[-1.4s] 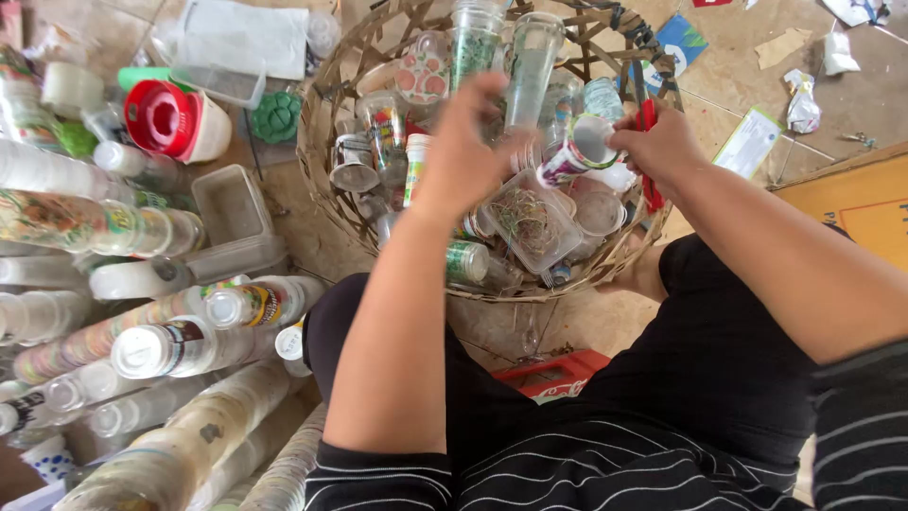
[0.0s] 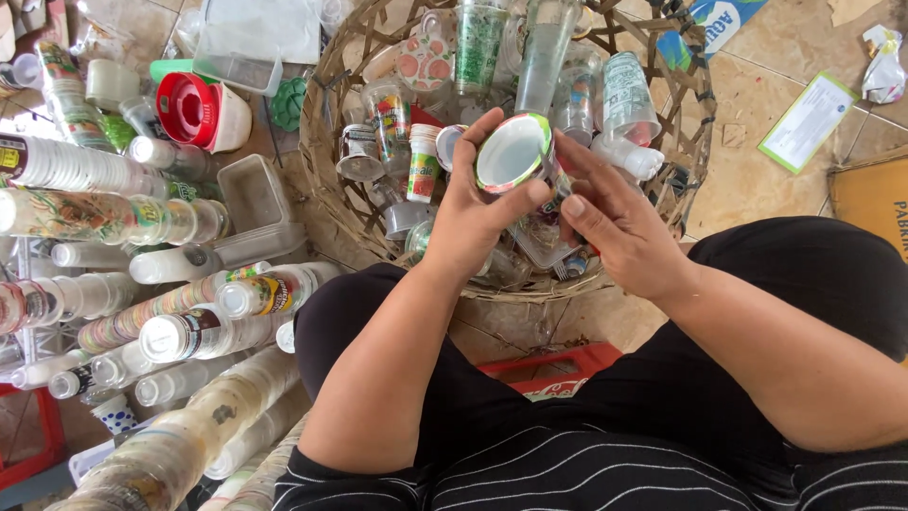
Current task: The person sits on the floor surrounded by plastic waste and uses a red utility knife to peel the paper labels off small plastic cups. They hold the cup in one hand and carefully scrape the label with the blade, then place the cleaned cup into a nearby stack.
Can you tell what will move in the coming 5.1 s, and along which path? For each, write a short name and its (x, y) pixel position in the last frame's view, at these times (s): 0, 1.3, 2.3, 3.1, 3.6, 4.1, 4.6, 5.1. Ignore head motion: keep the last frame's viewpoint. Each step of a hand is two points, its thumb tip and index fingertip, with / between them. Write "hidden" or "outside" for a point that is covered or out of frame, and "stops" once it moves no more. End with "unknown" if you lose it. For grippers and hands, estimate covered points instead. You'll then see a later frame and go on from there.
purple-labelled white plastic cup: (522, 160) (512, 177) (501, 205) (501, 206) (510, 211) (515, 214) stops
red utility knife: (562, 185) hidden hidden (543, 199) (548, 204) (555, 211) (558, 210) (567, 221)
left hand: (542, 191)/(495, 117) (563, 195)/(481, 143) (535, 207)/(469, 182) (526, 209)/(467, 179) (530, 212)/(478, 177) (526, 214)/(484, 175) (534, 222)/(492, 177) (537, 223)/(492, 174)
right hand: (571, 199)/(553, 134) (560, 202)/(545, 135) (542, 214)/(526, 171) (548, 206)/(525, 170) (552, 213)/(532, 171) (554, 214)/(532, 175) (562, 208)/(539, 173) (563, 209)/(538, 176)

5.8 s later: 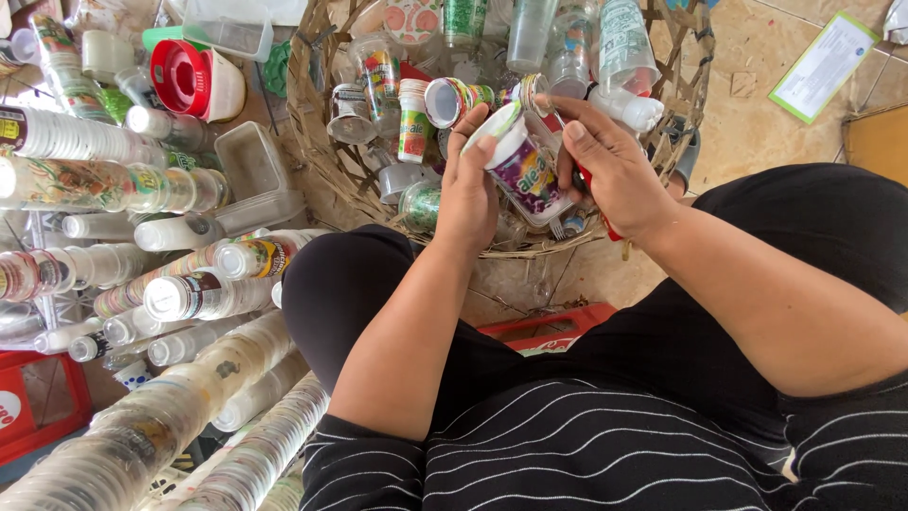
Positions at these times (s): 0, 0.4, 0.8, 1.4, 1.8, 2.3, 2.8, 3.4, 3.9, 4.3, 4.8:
purple-labelled white plastic cup: (521, 168) (508, 161) (497, 155) (492, 159) (496, 162) (503, 167) (510, 165) (508, 169) (509, 147) stops
red utility knife: (585, 180) (551, 159) (548, 153) (564, 175) (567, 181) (577, 184) (582, 186) (587, 187) (561, 182) (564, 183) (569, 184)
left hand: (485, 145)/(487, 107) (509, 149)/(479, 113) (516, 154)/(474, 114) (514, 164)/(476, 112) (508, 169)/(482, 115) (514, 174)/(493, 115) (500, 157)/(493, 105) (485, 156)/(495, 107) (526, 160)/(473, 120) (529, 164)/(476, 118) (526, 160)/(481, 112)
right hand: (570, 123)/(540, 100) (548, 155)/(526, 108) (544, 153)/(525, 111) (549, 149)/(524, 116) (553, 151)/(524, 118) (554, 140)/(526, 116) (556, 138)/(533, 109) (566, 125)/(537, 107) (551, 154)/(534, 103) (554, 144)/(534, 101) (554, 142)/(532, 111)

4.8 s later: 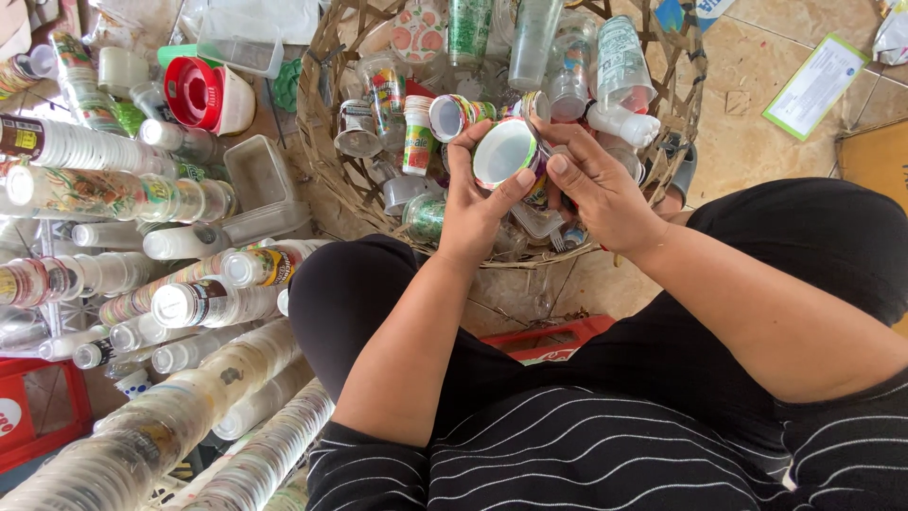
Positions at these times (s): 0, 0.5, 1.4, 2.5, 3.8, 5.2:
purple-labelled white plastic cup: (515, 162) (513, 169) (515, 180) (510, 178) (513, 187) (493, 158)
red utility knife: (570, 196) (573, 203) (581, 211) (575, 215) (596, 197) (532, 160)
left hand: (528, 172)/(484, 125) (524, 179)/(486, 132) (522, 187)/(489, 134) (524, 176)/(487, 133) (479, 149)/(486, 122) (527, 164)/(461, 140)
right hand: (556, 155)/(534, 125) (556, 155)/(531, 128) (556, 150)/(531, 133) (550, 157)/(527, 134) (572, 142)/(562, 149) (533, 167)/(519, 119)

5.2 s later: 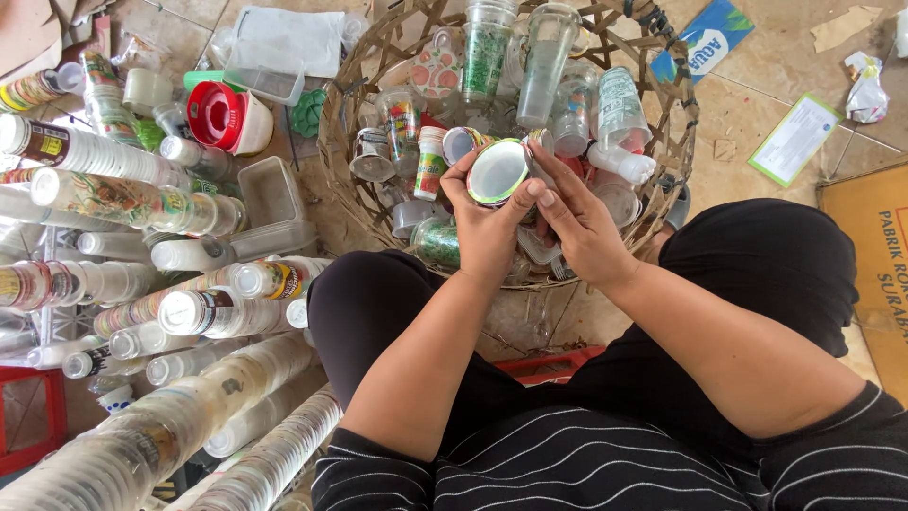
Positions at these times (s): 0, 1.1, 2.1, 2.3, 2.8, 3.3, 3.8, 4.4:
purple-labelled white plastic cup: (505, 179) (511, 184) (520, 201) (520, 199) (516, 197) (510, 197) stops
red utility knife: (543, 182) (547, 183) (552, 191) (551, 189) (550, 187) (547, 192) (553, 207) (559, 225)

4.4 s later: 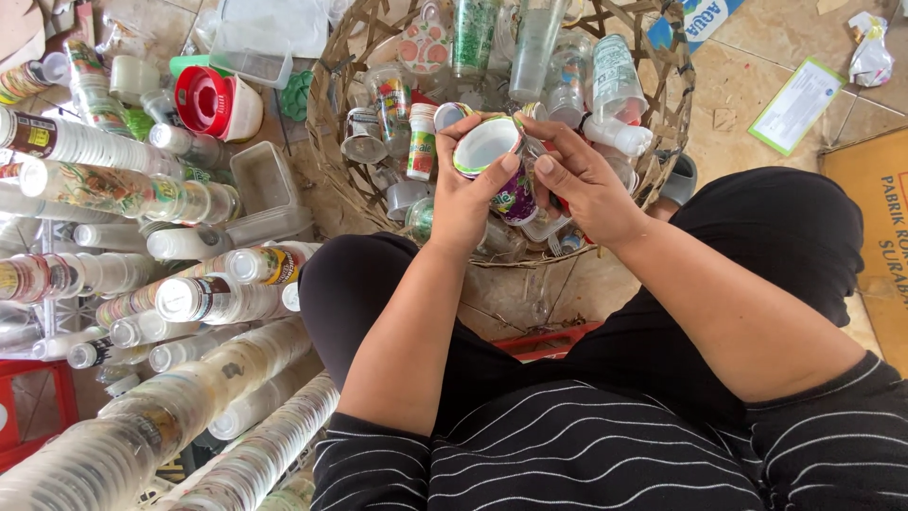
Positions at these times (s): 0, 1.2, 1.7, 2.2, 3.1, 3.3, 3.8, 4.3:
red utility knife: (553, 196) (541, 176) (550, 190) (553, 191) (557, 190) (560, 192) (562, 191) (567, 197)
left hand: (515, 160)/(475, 123) (512, 159)/(477, 119) (511, 155)/(473, 117) (515, 156)/(475, 113) (520, 161)/(481, 115) (521, 162)/(480, 113) (523, 164)/(484, 115) (483, 142)/(479, 105)

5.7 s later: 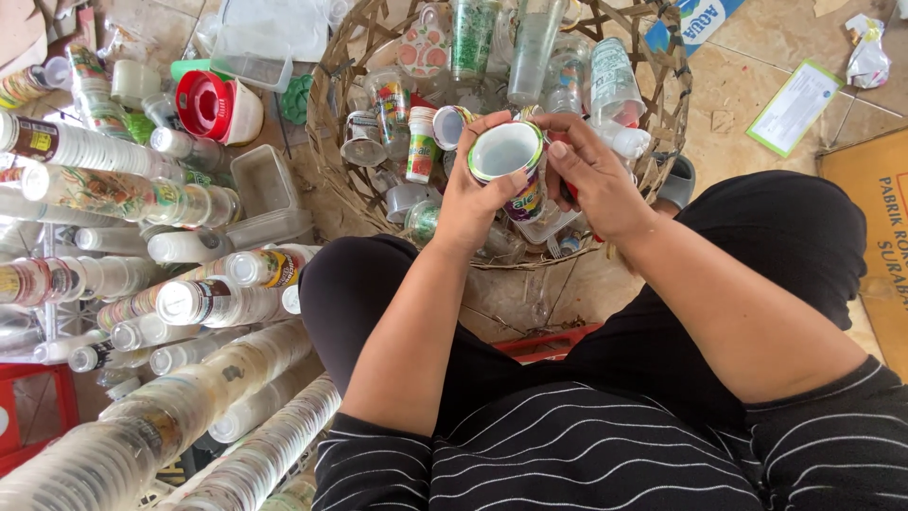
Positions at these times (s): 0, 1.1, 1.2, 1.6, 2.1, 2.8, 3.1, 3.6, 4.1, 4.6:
purple-labelled white plastic cup: (512, 169) (500, 156) (503, 159) (508, 167) (507, 173) (488, 130) (508, 133) (353, 99) (190, 282) (281, 278)
red utility knife: (570, 189) (555, 174) (563, 178) (573, 188) (592, 205) (573, 193) (582, 182) (601, 164) (596, 156) (594, 157)
left hand: (526, 177)/(502, 118) (514, 153)/(478, 110) (522, 160)/(487, 112) (499, 146)/(492, 112) (465, 122)/(493, 110) (460, 130)/(445, 101) (483, 154)/(459, 111) (332, 136)/(363, 109) (255, 277)/(196, 272) (315, 274)/(259, 279)
right hand: (557, 141)/(533, 119) (546, 156)/(531, 115) (551, 145)/(529, 114) (556, 139)/(534, 105) (557, 137)/(541, 116) (540, 133)/(534, 160) (569, 109)/(558, 124) (582, 86)/(569, 106) (565, 97)/(557, 111) (561, 98)/(553, 113)

